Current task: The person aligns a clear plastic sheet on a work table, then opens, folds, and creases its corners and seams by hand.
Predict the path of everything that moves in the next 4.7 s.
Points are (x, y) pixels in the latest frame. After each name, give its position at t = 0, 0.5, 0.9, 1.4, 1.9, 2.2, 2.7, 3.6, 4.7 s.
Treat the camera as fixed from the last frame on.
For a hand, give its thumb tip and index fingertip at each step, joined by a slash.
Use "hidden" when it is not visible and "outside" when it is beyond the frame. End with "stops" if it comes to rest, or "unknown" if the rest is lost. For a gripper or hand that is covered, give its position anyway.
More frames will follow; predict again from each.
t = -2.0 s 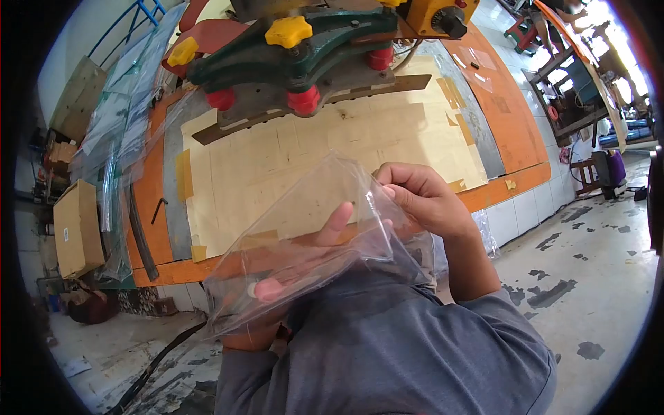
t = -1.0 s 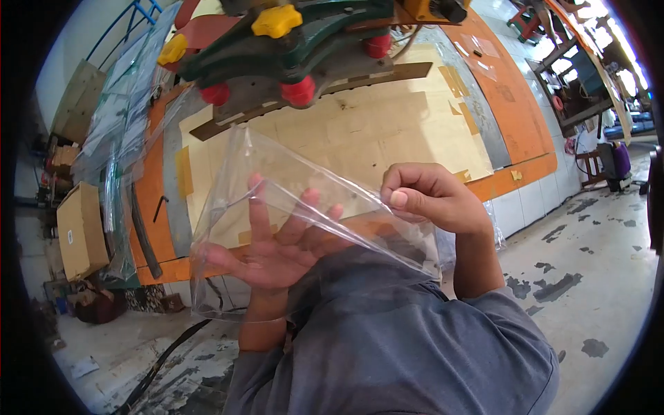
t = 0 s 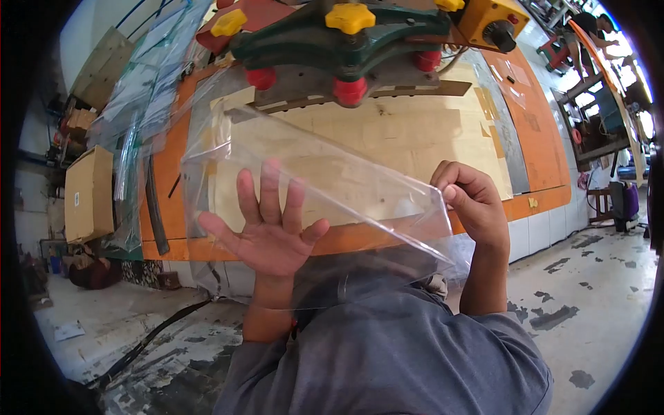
clear plastic bag: (309, 220) (307, 213) (298, 213) (290, 219) (296, 227) (296, 230) (274, 216) (291, 212) (293, 219)
left hand: (203, 219)/(233, 167) (192, 210)/(218, 178) (167, 247)/(171, 258) (165, 255)/(168, 170) (177, 260)/(200, 156) (273, 216)/(358, 174) (213, 200)/(265, 138) (217, 199)/(256, 131) (267, 222)/(347, 166)
right hand: (445, 189)/(440, 197) (438, 171)/(434, 183) (419, 177)/(418, 186) (405, 188)/(404, 197) (407, 182)/(403, 192) (404, 179)/(400, 186) (378, 203)/(372, 193) (378, 185)/(380, 186) (396, 185)/(389, 185)

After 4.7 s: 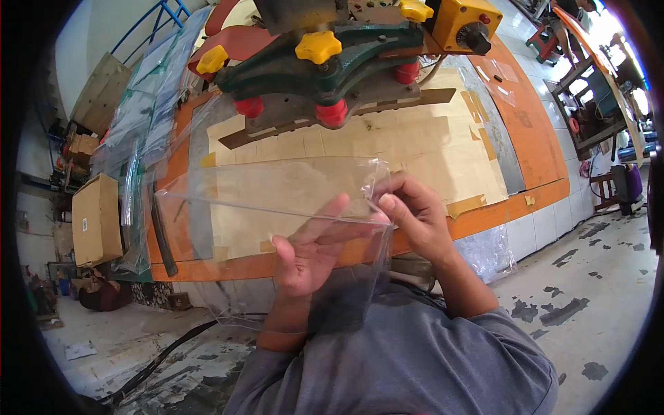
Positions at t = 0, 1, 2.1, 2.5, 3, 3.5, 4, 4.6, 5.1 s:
clear plastic bag: (285, 239) (331, 218) (344, 237) (346, 244) (337, 244) (348, 197) (343, 128) (339, 131) (339, 135)
left hand: (261, 244)/(332, 187) (236, 236)/(210, 178) (279, 234)/(250, 168) (350, 332)/(368, 306) (329, 362)/(327, 306) (298, 304)/(250, 170) (126, 236)/(98, 146) (223, 192)/(216, 187) (220, 215)/(225, 194)
right hand: (382, 200)/(376, 200) (445, 148)/(438, 159) (470, 152)/(472, 171) (451, 170)/(456, 184) (439, 269)/(449, 238) (427, 216)/(446, 204) (453, 139)/(460, 136) (462, 155)/(469, 153) (475, 157)/(484, 151)

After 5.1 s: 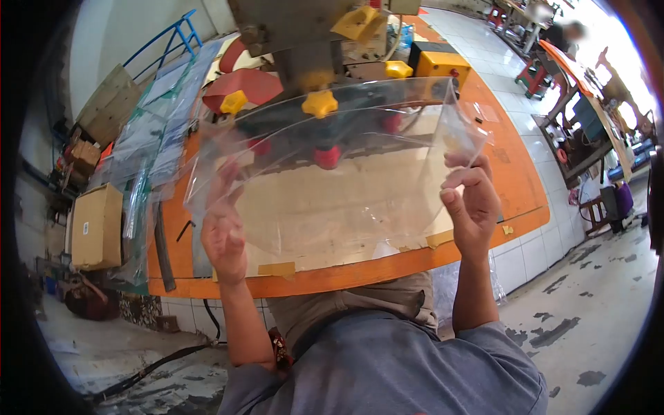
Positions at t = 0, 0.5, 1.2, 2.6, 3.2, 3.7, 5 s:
clear plastic bag: (332, 174) (347, 179) (339, 184) (345, 175) (372, 200) (390, 214) (379, 183)
left hand: (234, 230)/(237, 216) (249, 252)/(239, 184) (238, 233)/(230, 215) (247, 231)/(236, 225) (294, 275)/(278, 266) (317, 284)/(298, 274) (286, 248)/(274, 240)
right hand: (441, 191)/(451, 185) (432, 211)/(444, 171) (441, 197)/(456, 173) (465, 173)/(468, 168) (468, 161)/(472, 159) (473, 159)/(478, 154) (485, 191)/(490, 176)

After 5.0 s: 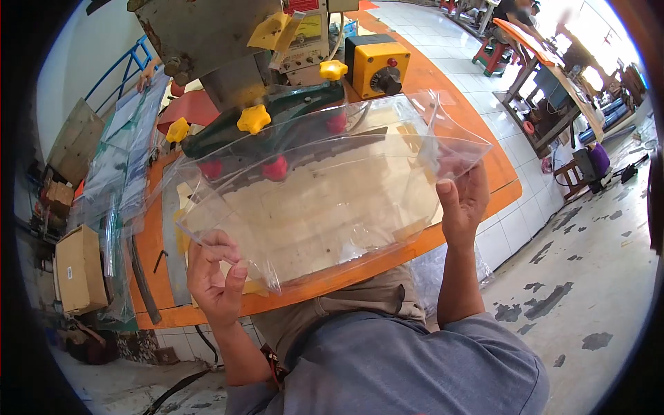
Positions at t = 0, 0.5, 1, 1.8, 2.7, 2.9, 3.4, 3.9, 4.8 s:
clear plastic bag: (324, 189) (318, 188) (316, 191) (304, 183) (307, 192) (303, 202) (286, 210) (284, 221) (292, 220)
left hand: (245, 267)/(234, 260) (245, 265)/(232, 264) (258, 287)/(240, 282) (240, 247)/(225, 244) (231, 243)/(212, 209) (226, 241)/(212, 220) (197, 242)/(190, 201) (202, 238)/(193, 212) (217, 223)/(205, 201)
right hand: (439, 179)/(445, 162) (434, 173)/(444, 166) (439, 172)/(441, 167) (428, 164)/(429, 159) (429, 169)/(419, 140) (430, 177)/(415, 152) (418, 180)/(415, 145) (464, 171)/(447, 134) (442, 145)/(434, 133)

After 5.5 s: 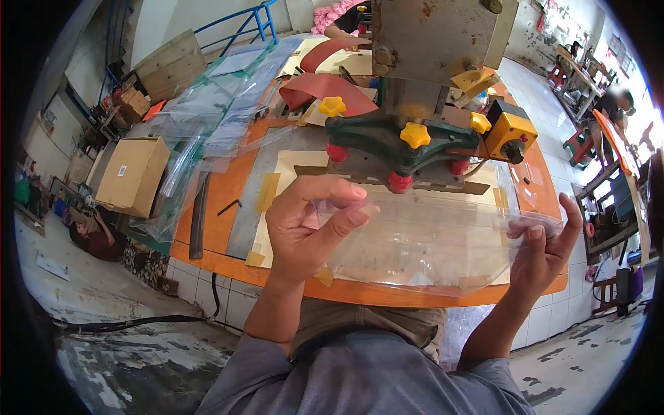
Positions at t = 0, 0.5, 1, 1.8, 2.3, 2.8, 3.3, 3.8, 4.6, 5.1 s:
clear plastic bag: (423, 239) (425, 239) (438, 231) (450, 242) (428, 242) (428, 231) (431, 228) (440, 240) (430, 243) (429, 245)
left hand: (361, 212)/(349, 190) (343, 199)/(338, 177) (345, 191)/(339, 180) (354, 203)/(353, 195) (360, 196)/(360, 192) (368, 223)/(366, 204) (368, 221)/(363, 214) (348, 207)/(347, 177) (355, 208)/(353, 202) (344, 208)/(345, 197)
right hand: (542, 225)/(552, 203) (540, 225)/(551, 203) (530, 212)/(529, 204) (545, 217)/(529, 221) (548, 210)/(528, 217) (555, 208)/(534, 208) (559, 210)/(538, 208) (546, 222)/(527, 213) (539, 228)/(522, 227) (531, 233)/(512, 227)

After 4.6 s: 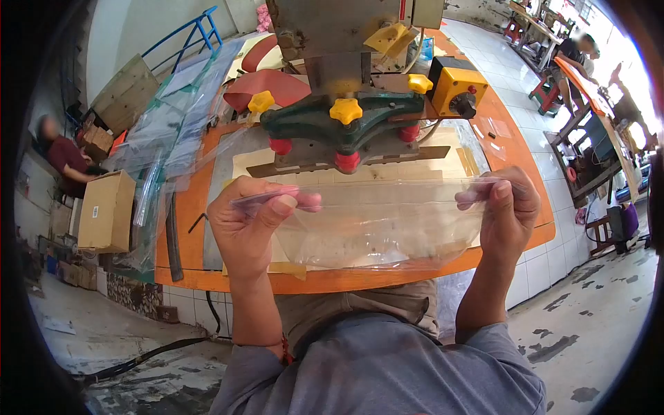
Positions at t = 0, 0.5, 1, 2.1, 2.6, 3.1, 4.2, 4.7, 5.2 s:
clear plastic bag: (373, 220) (373, 222) (369, 212) (357, 189) (355, 176) (352, 175) (358, 187) (356, 230) (358, 232)
left hand: (286, 200)/(285, 193) (274, 201)/(278, 190) (294, 217)/(296, 203) (300, 257)/(280, 196) (298, 239)/(278, 198) (289, 235)/(272, 196) (248, 181)/(251, 165) (236, 182)/(240, 178) (243, 183)/(248, 184)
right hand: (502, 182)/(483, 184) (493, 189)/(471, 186) (474, 186)/(463, 176) (440, 216)/(445, 174) (434, 195)/(438, 193) (429, 184)/(429, 178) (470, 147)/(464, 138) (480, 147)/(475, 151) (477, 154)/(472, 158)

